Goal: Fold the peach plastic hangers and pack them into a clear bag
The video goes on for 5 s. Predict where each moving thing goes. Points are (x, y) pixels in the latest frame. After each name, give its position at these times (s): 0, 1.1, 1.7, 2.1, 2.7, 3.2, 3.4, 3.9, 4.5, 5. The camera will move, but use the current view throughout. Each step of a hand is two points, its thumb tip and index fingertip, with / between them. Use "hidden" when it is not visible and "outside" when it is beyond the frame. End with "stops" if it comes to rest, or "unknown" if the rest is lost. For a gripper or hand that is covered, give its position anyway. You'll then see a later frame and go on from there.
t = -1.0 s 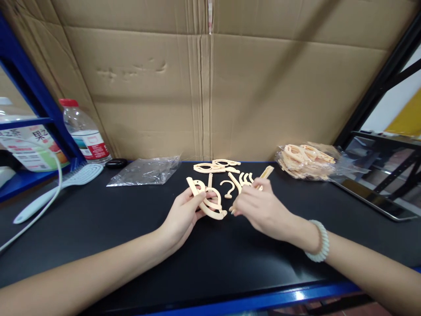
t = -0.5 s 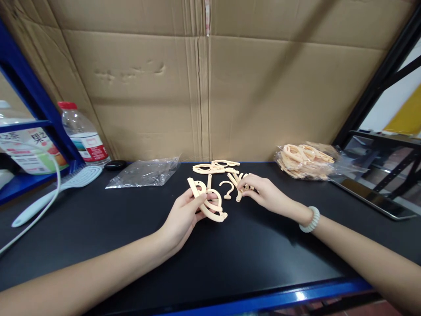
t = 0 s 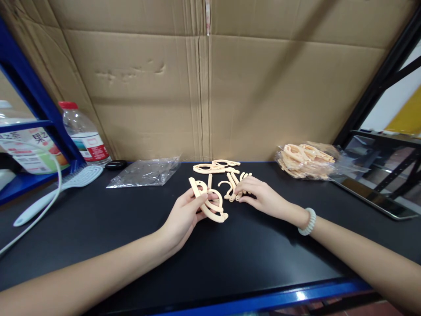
peach folding hanger: (207, 203) (211, 205) (211, 202) (209, 199) (210, 216) (211, 219) (211, 219) (208, 220) (197, 214) (204, 212)
small peach hanger clip: (201, 187) (212, 188) (219, 184) (243, 197) (252, 226) (253, 232) (252, 233) (237, 217) (257, 180) (250, 182)
peach hanger hook: (216, 197) (222, 204) (231, 216) (218, 218) (209, 236) (211, 244) (211, 245) (207, 241) (206, 213) (220, 205)
left hand: (210, 191)/(214, 195) (221, 196)/(220, 196) (219, 196)/(221, 186) (217, 197)/(221, 186) (219, 209)/(224, 211) (224, 210)/(218, 218) (224, 209)/(217, 218) (220, 202)/(218, 218) (208, 185)/(208, 198) (206, 182)/(203, 192)
right hand: (238, 198)/(235, 199) (232, 215)/(219, 214) (231, 216)/(219, 198) (238, 191)/(235, 181) (228, 206)/(227, 218) (229, 210)/(239, 228) (230, 211)/(239, 229) (231, 213)/(237, 228) (259, 176)/(250, 179) (255, 184)/(242, 182)

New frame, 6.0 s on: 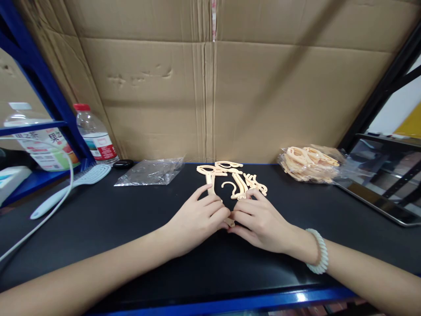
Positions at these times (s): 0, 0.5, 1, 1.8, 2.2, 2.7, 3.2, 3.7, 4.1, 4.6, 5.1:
peach folding hanger: (213, 200) (200, 194) (201, 191) (210, 186) (210, 184) stops
peach hanger hook: (232, 219) (233, 222) (237, 192) (233, 192) (227, 187) stops
left hand: (230, 220)/(224, 221) (230, 223)/(223, 230) (216, 202)/(216, 203) (217, 208)/(223, 204) (218, 206)/(220, 206) (216, 204)/(217, 203) (215, 204)/(217, 201) (215, 203)/(216, 203) (215, 203)/(217, 202) (203, 177)/(208, 173) (208, 170)/(211, 168)
right hand: (230, 225)/(235, 226) (227, 232)/(235, 231) (237, 197)/(236, 197) (233, 199)/(229, 198) (231, 198)/(226, 197) (241, 202)/(237, 199) (254, 193)/(248, 185) (250, 191)/(247, 189) (249, 189)/(246, 187) (246, 189)/(243, 193) (249, 188)/(245, 191)

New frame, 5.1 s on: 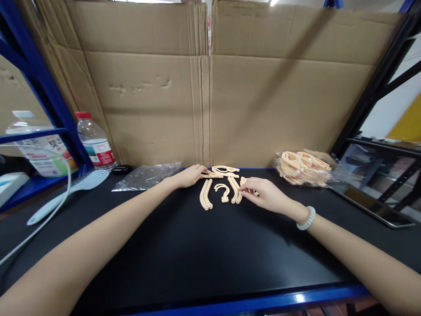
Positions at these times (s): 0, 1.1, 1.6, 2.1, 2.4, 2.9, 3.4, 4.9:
peach folding hanger: (209, 174) (227, 217) (216, 203) (215, 197) (219, 212) (210, 227) (209, 236) (205, 222)
small peach hanger clip: hidden hidden (234, 207) (234, 182) (248, 176) (248, 190) (247, 198) (254, 177)
peach hanger arm: hidden hidden (220, 218) (226, 211) hidden hidden hidden (218, 220)
peach hanger hook: hidden (224, 207) (215, 209) (212, 200) hidden hidden hidden hidden
left hand: (206, 175)/(208, 173) (222, 217)/(227, 201) (213, 198)/(215, 197) (207, 190)/(210, 188) (225, 214)/(226, 212) (229, 211)/(225, 214) (228, 215)/(219, 233) (218, 199)/(223, 200)
right hand: (244, 192)/(240, 195) (229, 208)/(232, 223) (231, 206)/(231, 217) (240, 192)/(239, 194) (239, 192)/(241, 191) (233, 204)/(235, 201) (229, 210)/(228, 214) (256, 183)/(253, 171)

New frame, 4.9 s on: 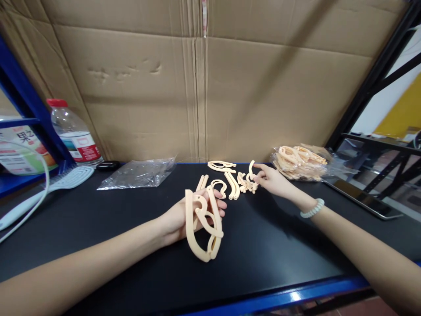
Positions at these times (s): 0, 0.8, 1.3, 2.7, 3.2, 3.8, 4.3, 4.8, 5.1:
peach folding hanger: (203, 224) (204, 227) (192, 230) (209, 203) (202, 202) (202, 201) (202, 201) (206, 212) (210, 210)
small peach hanger clip: (252, 172) (255, 186) stops
peach hanger arm: (216, 219) (219, 222) (228, 210) (247, 184) (239, 187) (235, 185) stops
small peach hanger clip: (204, 213) (198, 213) (174, 222) (195, 186) (193, 187) (193, 187) (194, 187) (210, 190) (218, 188)
peach hanger hook: hidden (209, 221) hidden (218, 193) (214, 196) (214, 195) (214, 195) (222, 214) (221, 211)
left hand: (216, 197)/(221, 197) (216, 197)/(221, 197) (200, 191)/(207, 195) (211, 189)/(209, 201) (204, 189)/(203, 200) (204, 189)/(203, 199) (205, 189)/(204, 199) (217, 195)/(211, 213) (217, 203)/(218, 202)
right hand: (254, 178)/(251, 167) (225, 242)/(220, 241) (229, 219)/(227, 220) (236, 202)/(233, 209) (244, 188)/(235, 188) (231, 195)/(224, 195) (230, 196)/(226, 197) (227, 222)/(220, 223) (227, 221)/(224, 223)

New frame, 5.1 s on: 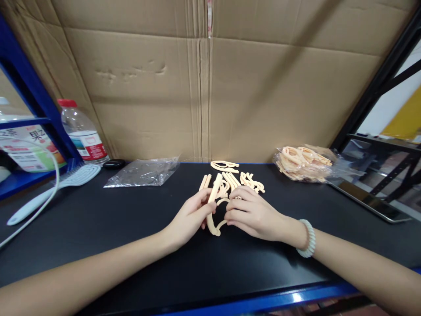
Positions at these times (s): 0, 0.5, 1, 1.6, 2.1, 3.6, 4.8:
peach folding hanger: (213, 209) (215, 202) (214, 195) (209, 207) (210, 216) (207, 206) (203, 201)
small peach hanger clip: (221, 187) (227, 181) (232, 197) (243, 214) (248, 224) (248, 182) (247, 179)
peach hanger hook: (224, 211) (229, 217) (225, 218) (208, 231) (208, 238) (220, 198) (230, 215)
left hand: (220, 202)/(221, 202) (219, 200)/(223, 190) (214, 196)/(220, 195) (213, 201)/(220, 193) (215, 205)/(213, 207) (203, 179)/(199, 192) (224, 216)/(220, 220)
right hand: (230, 221)/(227, 223) (232, 209)/(224, 193) (237, 195)/(232, 184) (230, 199)/(224, 204) (227, 204)/(229, 216) (251, 187)/(238, 181) (227, 227)/(234, 220)

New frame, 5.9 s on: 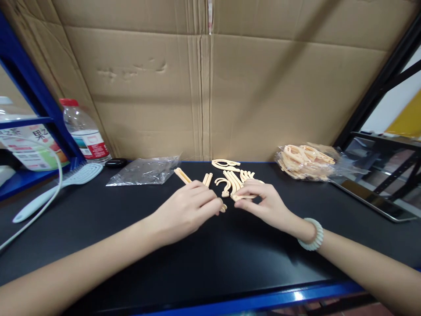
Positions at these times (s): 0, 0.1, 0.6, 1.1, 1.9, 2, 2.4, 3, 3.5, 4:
peach folding hanger: (196, 189) (196, 181) (198, 194) (203, 182) (202, 175) stops
peach hanger arm: (234, 182) (234, 182) (234, 182) (234, 182) (234, 182) (234, 182) (234, 182) (236, 174) stops
peach hanger hook: (224, 186) (224, 186) (224, 186) (221, 183) (221, 181) (221, 181) (221, 181) (221, 181) (221, 181) (222, 177)
peach hanger hook: (239, 197) (239, 192) (236, 191) (225, 185) (223, 181) (223, 181) (223, 181) (223, 181) (223, 181) (224, 177)
left hand: (210, 201)/(215, 213) (199, 193)/(208, 204) (193, 192)/(203, 195) (211, 203)/(215, 197) (211, 195)/(213, 192) (210, 195)/(212, 190) (210, 194)/(212, 192) stops
right hand: (232, 205)/(234, 204) (235, 195)/(235, 196) (236, 193)/(234, 192) (224, 197)/(221, 196) (254, 192)/(245, 180) (252, 193)/(244, 184) (255, 187)/(253, 184) (240, 195)/(234, 192) (239, 194)/(232, 187) (228, 205)/(218, 190)

